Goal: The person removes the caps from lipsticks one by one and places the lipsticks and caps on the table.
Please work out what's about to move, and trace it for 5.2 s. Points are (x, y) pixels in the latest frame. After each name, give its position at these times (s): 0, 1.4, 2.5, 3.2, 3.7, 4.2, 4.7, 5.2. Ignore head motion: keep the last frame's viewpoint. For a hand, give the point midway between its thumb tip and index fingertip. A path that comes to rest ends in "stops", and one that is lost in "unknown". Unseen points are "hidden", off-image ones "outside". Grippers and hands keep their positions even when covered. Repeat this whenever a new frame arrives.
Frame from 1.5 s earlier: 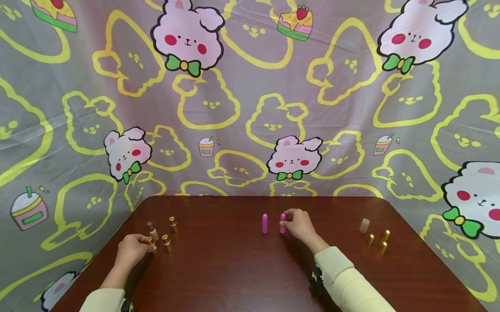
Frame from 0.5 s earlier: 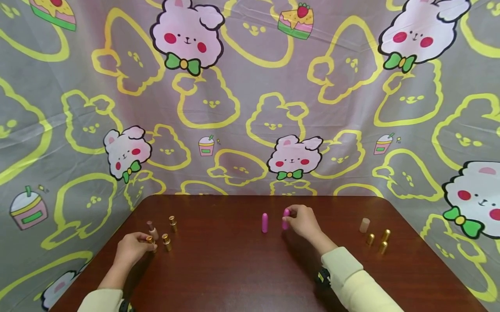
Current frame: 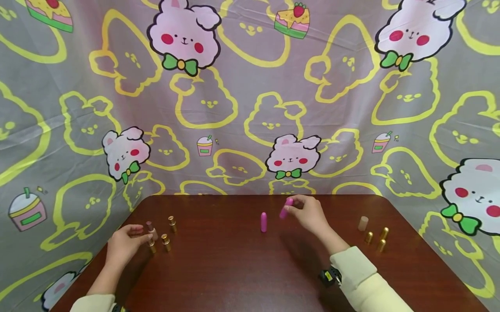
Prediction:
pink lipstick: (284, 212) (284, 184) (276, 185) (271, 188) (270, 189) (266, 189) (241, 185) (234, 190)
pink lipstick cap: (289, 203) (299, 182) (291, 183) (286, 187) (286, 187) (288, 187) (317, 184) (329, 188)
left hand: (144, 233) (225, 192) (269, 188) (272, 188) (271, 190) (262, 189) (238, 187) (231, 192)
right hand: (286, 207) (297, 182) (289, 183) (283, 185) (282, 186) (288, 185) (315, 182) (327, 185)

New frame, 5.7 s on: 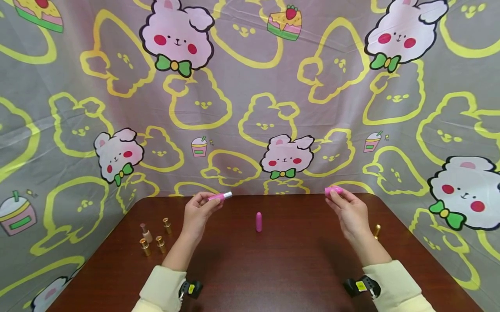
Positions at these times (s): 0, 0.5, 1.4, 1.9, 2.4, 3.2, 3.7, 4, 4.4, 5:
pink lipstick: (220, 197) (210, 203) (203, 210) (198, 212) (196, 216) (198, 220) (198, 224) stops
pink lipstick cap: (333, 191) (345, 197) (358, 212) (361, 226) (358, 238) (358, 241) stops
left hand: (218, 198) (209, 203) (202, 211) (199, 214) (198, 219) (198, 220) (198, 224) (199, 226) stops
right hand: (330, 189) (342, 196) (355, 213) (360, 232) (357, 243) (358, 247) (359, 246) (359, 247) (358, 238) (323, 218)

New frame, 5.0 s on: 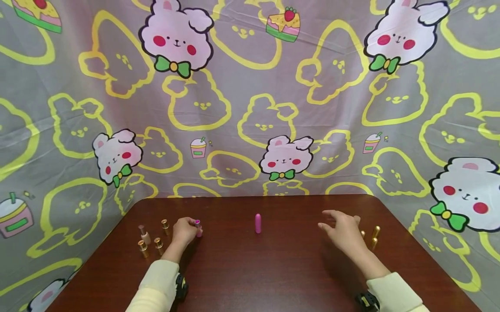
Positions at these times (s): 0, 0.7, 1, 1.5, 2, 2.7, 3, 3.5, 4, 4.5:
pink lipstick: (258, 228) (258, 228) (258, 228) (257, 228) (257, 228) (262, 230) (266, 228) (269, 223) (271, 210) (271, 197)
pink lipstick cap: (258, 218) (258, 218) (258, 218) (258, 219) (257, 218) (263, 220) (267, 217) (272, 213) (279, 202) (283, 190)
left hand: (199, 231) (199, 231) (199, 231) (199, 231) (199, 230) (199, 231) (198, 230) (195, 226) (199, 210) (216, 202)
right hand: (322, 219) (278, 219) (269, 219) (258, 221) (255, 222) (260, 224) (265, 222) (270, 217) (275, 204) (280, 191)

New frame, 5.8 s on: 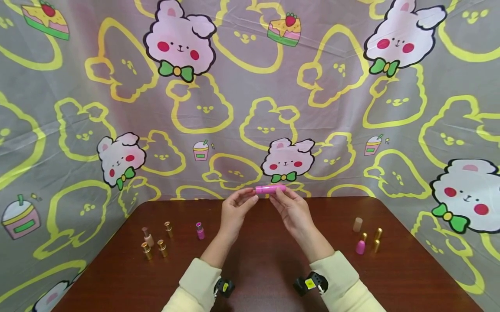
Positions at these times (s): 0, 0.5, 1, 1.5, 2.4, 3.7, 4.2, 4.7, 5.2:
pink lipstick: (263, 190) (260, 193) (260, 194) (259, 194) (242, 196) (225, 205) (216, 210) (206, 217) (200, 224)
pink lipstick cap: (278, 188) (276, 191) (275, 192) (278, 193) (300, 194) (351, 203) (373, 210) (387, 216) (391, 224)
left hand: (255, 194) (258, 192) (259, 194) (256, 195) (239, 197) (223, 204) (216, 211) (207, 218) (201, 225)
right hand: (277, 188) (272, 190) (273, 192) (277, 190) (298, 193) (347, 203) (370, 211) (386, 217) (390, 225)

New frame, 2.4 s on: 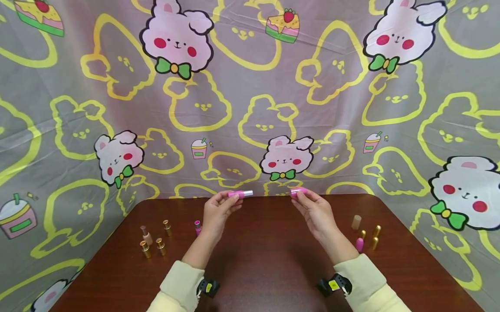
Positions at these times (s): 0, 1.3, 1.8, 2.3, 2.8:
pink lipstick: (241, 194) (223, 203) (215, 209) (204, 215) (198, 222)
pink lipstick cap: (298, 192) (349, 201) (371, 208) (386, 214) (390, 222)
left hand: (237, 196) (222, 202) (214, 210) (206, 216) (200, 224)
right hand: (296, 191) (345, 201) (368, 208) (384, 214) (389, 223)

